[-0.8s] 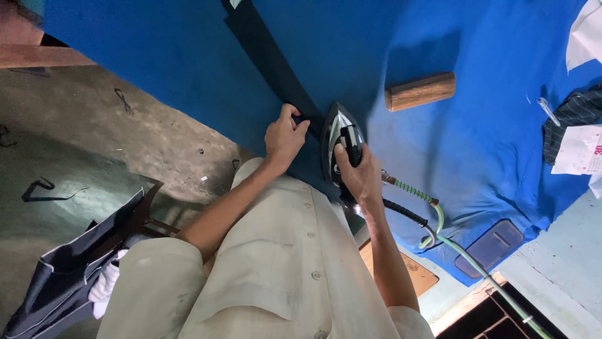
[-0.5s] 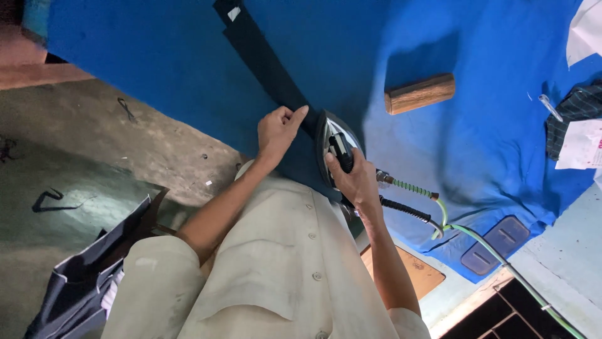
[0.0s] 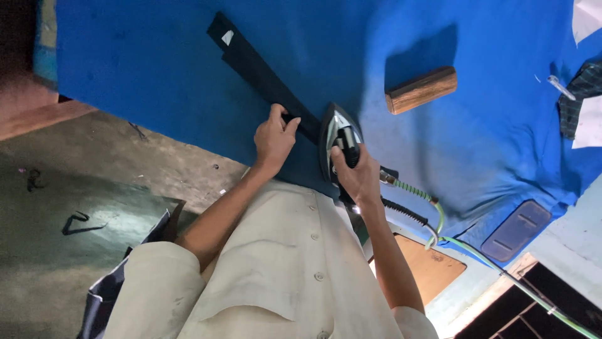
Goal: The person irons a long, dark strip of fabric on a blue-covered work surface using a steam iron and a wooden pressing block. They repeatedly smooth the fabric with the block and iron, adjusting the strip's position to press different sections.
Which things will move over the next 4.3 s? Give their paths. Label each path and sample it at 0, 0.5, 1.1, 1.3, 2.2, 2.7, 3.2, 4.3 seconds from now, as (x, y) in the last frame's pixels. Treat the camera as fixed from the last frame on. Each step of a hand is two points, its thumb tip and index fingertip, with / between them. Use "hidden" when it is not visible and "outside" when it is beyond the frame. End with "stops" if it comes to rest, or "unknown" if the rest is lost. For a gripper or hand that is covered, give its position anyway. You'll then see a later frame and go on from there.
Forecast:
steam iron: (340, 149) (324, 135) (335, 148) (339, 149) (345, 173) (411, 226) (421, 224) (351, 124)
dark fabric strip: (296, 113) (297, 100) (322, 123) (322, 123) (322, 123) (322, 123) (322, 123) (294, 112)
wooden pressing block: (421, 90) (421, 90) (432, 88) (426, 96) (343, 136) (346, 155) (347, 152) (360, 0)
left hand: (296, 120)/(287, 118) (293, 105)/(281, 115) (428, 111)/(454, 70) (419, 106)/(462, 93) (342, 149)/(370, 134) (357, 164)/(378, 156) (359, 168)/(379, 156) (267, 95)/(266, 115)
right hand: (334, 145)/(344, 157) (301, 153)/(309, 140) (303, 134)/(312, 146) (306, 138)/(315, 150) (313, 176)/(323, 182) (400, 228)/(401, 240) (437, 213)/(426, 231) (326, 129)/(353, 141)

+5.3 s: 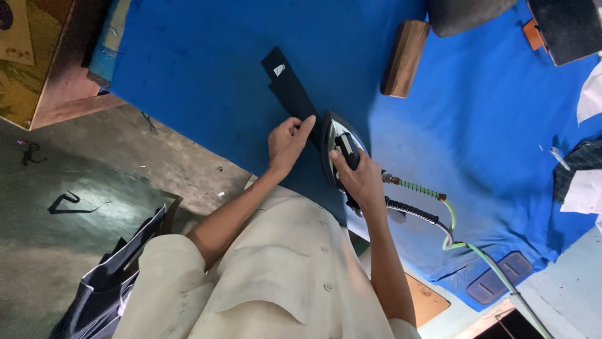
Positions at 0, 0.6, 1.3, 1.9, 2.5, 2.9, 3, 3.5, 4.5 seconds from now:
steam iron: (343, 153) (330, 141) (344, 148) (319, 133) (323, 131) (315, 123) (313, 121) (314, 110) (300, 100)
dark fabric strip: (309, 118) (301, 103) (315, 128) (297, 94) (305, 113) (293, 85) (288, 76) (295, 94) (285, 85)
left hand: (310, 119)/(306, 130) (300, 120)/(292, 114) (299, 107)/(297, 114) (297, 98)/(290, 107) (291, 102)/(292, 103) (289, 93)/(286, 96) (290, 83)/(286, 95) (283, 84)/(281, 84) (279, 76)/(276, 86)
right hand: (328, 150)/(350, 151) (313, 140)/(337, 142) (357, 130)/(355, 155) (306, 131)/(320, 150) (329, 123)/(329, 147) (301, 121)/(319, 132) (299, 119)/(316, 133) (310, 106)/(319, 130) (287, 101)/(299, 118)

